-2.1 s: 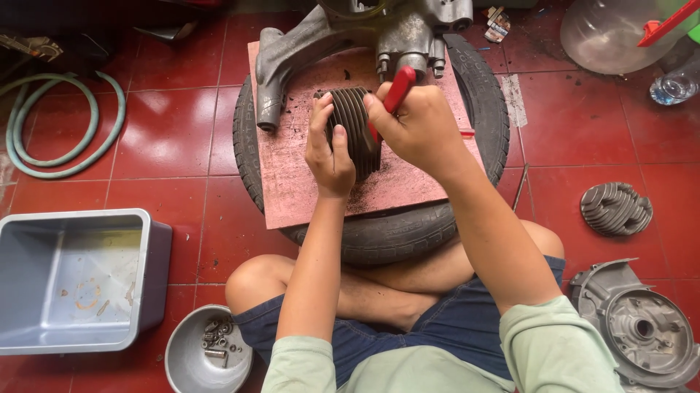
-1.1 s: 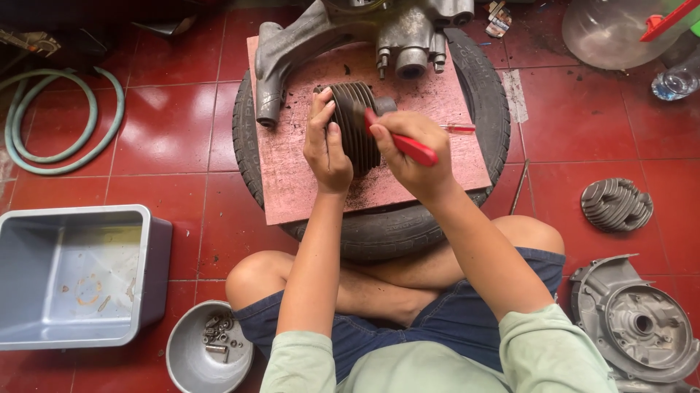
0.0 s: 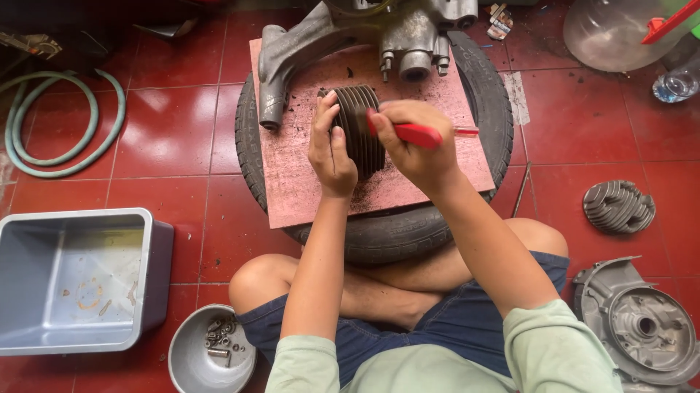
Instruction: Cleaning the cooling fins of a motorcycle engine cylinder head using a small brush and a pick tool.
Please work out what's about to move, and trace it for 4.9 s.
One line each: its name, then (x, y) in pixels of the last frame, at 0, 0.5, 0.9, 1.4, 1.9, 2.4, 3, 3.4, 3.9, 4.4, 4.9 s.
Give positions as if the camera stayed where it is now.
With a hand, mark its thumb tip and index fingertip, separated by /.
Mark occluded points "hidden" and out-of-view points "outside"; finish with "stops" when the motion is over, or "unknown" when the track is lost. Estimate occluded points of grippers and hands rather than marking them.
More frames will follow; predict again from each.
red-handled brush: (394, 129) (403, 156) (401, 155) (404, 184) (397, 168) (410, 140) (401, 108) (394, 110) (405, 114) (404, 160) (411, 114)
dark finned engine cylinder barrel: (357, 129) (357, 129) (355, 129) (358, 128) (351, 115) (356, 122) (359, 129) stops
left hand: (335, 128)/(341, 105) (334, 128)/(342, 106) (335, 125)/(341, 104) (334, 120)/(340, 99) (322, 90)/(327, 75) (330, 108)/(338, 90) (338, 124)/(346, 105) stops
right hand: (373, 114)/(379, 124) (386, 145)/(394, 160) (387, 144)/(389, 153) (390, 173)/(392, 180) (384, 161)/(386, 167) (398, 134)/(394, 139) (382, 97)/(388, 108) (375, 97)/(385, 114) (388, 101)/(389, 114) (384, 149)/(397, 162) (400, 107)/(402, 115)

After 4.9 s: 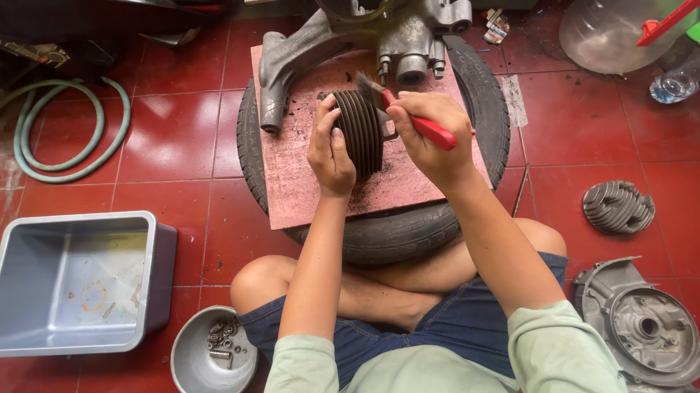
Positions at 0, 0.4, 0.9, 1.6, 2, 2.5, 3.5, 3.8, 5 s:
red-handled brush: (406, 115) (408, 114) (382, 100) (392, 140) (391, 161) (395, 165) (385, 131) (388, 116) (396, 172)
right hand: (394, 108)/(396, 116) (393, 97)/(397, 107) (362, 91)/(372, 103) (367, 129)/(378, 142) (368, 151)/(374, 160) (378, 152)/(381, 163) (365, 113)/(371, 131) (367, 111)/(371, 129) (376, 162)/(389, 176)

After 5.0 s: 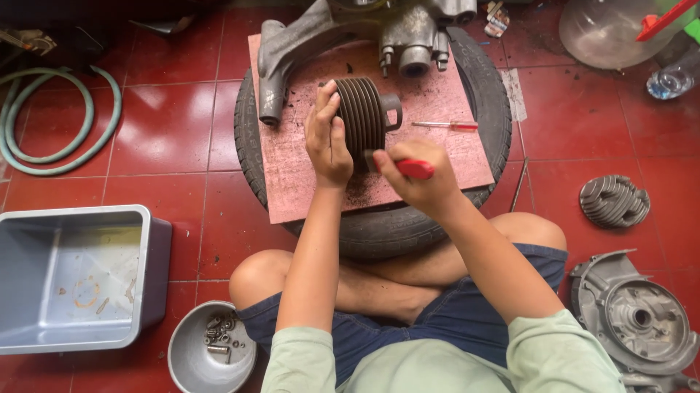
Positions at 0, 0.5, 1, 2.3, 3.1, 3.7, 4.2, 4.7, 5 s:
red-handled brush: (398, 165) (395, 167) (408, 143) (420, 132) (402, 82) (397, 71) (396, 67) stops
right hand: (378, 155)/(390, 169) (378, 160)/(383, 166) (392, 139)/(394, 140) (406, 122)/(399, 126) (387, 68)/(394, 88) (380, 54)/(394, 77) (376, 55)/(379, 83) (368, 44)/(379, 71) (374, 46)/(383, 72)

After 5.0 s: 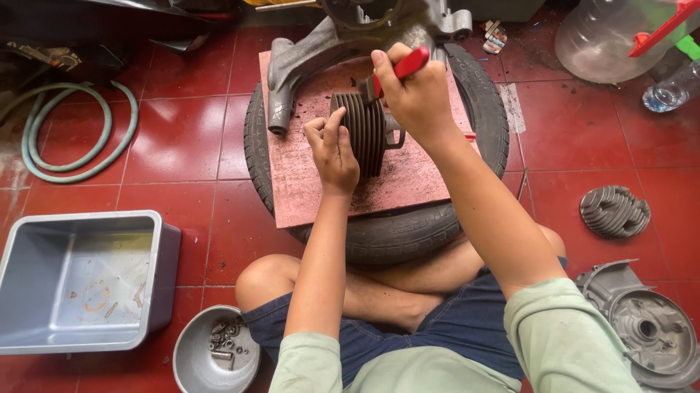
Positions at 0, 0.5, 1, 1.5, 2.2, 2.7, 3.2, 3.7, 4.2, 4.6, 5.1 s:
red-handled brush: (393, 74) (395, 86) (393, 93) (389, 85) (402, 86) (397, 81) (380, 95) (380, 76) (378, 79) (390, 81) (411, 72)
right hand: (376, 58)/(385, 81) (377, 74)/(383, 97) (376, 82)/(383, 105) (374, 69)/(385, 90) (387, 68)/(392, 92) (386, 64)/(391, 85) (365, 84)/(380, 108) (365, 65)/(377, 92) (363, 64)/(374, 92) (373, 67)/(380, 92) (399, 56)/(409, 78)

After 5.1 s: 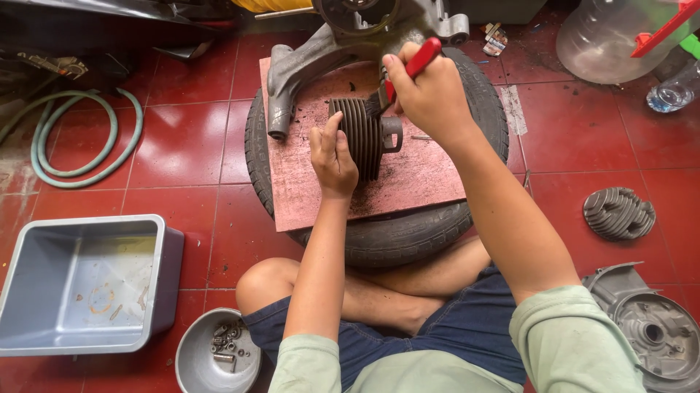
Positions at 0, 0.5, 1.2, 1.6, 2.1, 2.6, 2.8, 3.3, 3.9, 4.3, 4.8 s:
red-handled brush: (402, 76) (403, 117) (412, 147) (415, 172) (411, 193) (405, 186) (411, 186) (404, 190) (397, 194) (398, 200) (406, 190)
right hand: (390, 61)/(401, 82) (383, 110)/(393, 130) (399, 134)/(399, 155) (403, 164)/(401, 178) (397, 184)/(401, 200) (391, 177)/(392, 190) (397, 177)/(393, 188) (390, 177)/(394, 192) (384, 188)/(382, 195) (381, 193)/(390, 207) (396, 184)/(393, 188)

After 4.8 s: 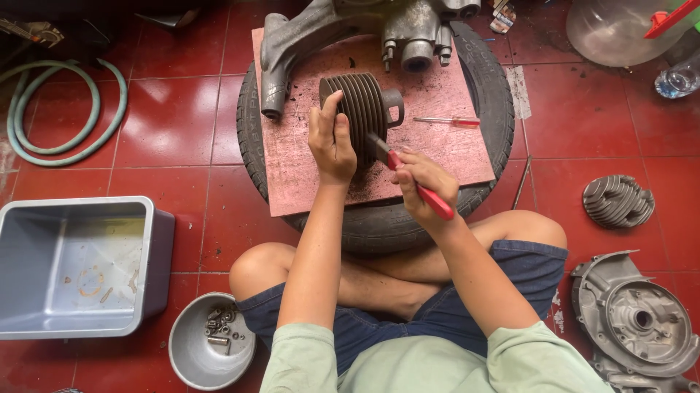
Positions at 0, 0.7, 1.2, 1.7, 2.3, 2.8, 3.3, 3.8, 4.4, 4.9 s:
red-handled brush: (409, 177) (411, 176) (402, 185) (403, 185) (397, 173) (401, 183) (406, 159) (404, 176) (410, 162) (406, 175)
right hand: (398, 170)/(395, 174) (402, 173)/(398, 176) (388, 180)/(386, 182) (386, 174)/(388, 183) (386, 170)/(384, 172) (385, 167)/(385, 182) (395, 154)/(390, 163) (393, 163)/(393, 181) (399, 159)/(395, 164) (395, 164)/(390, 176)

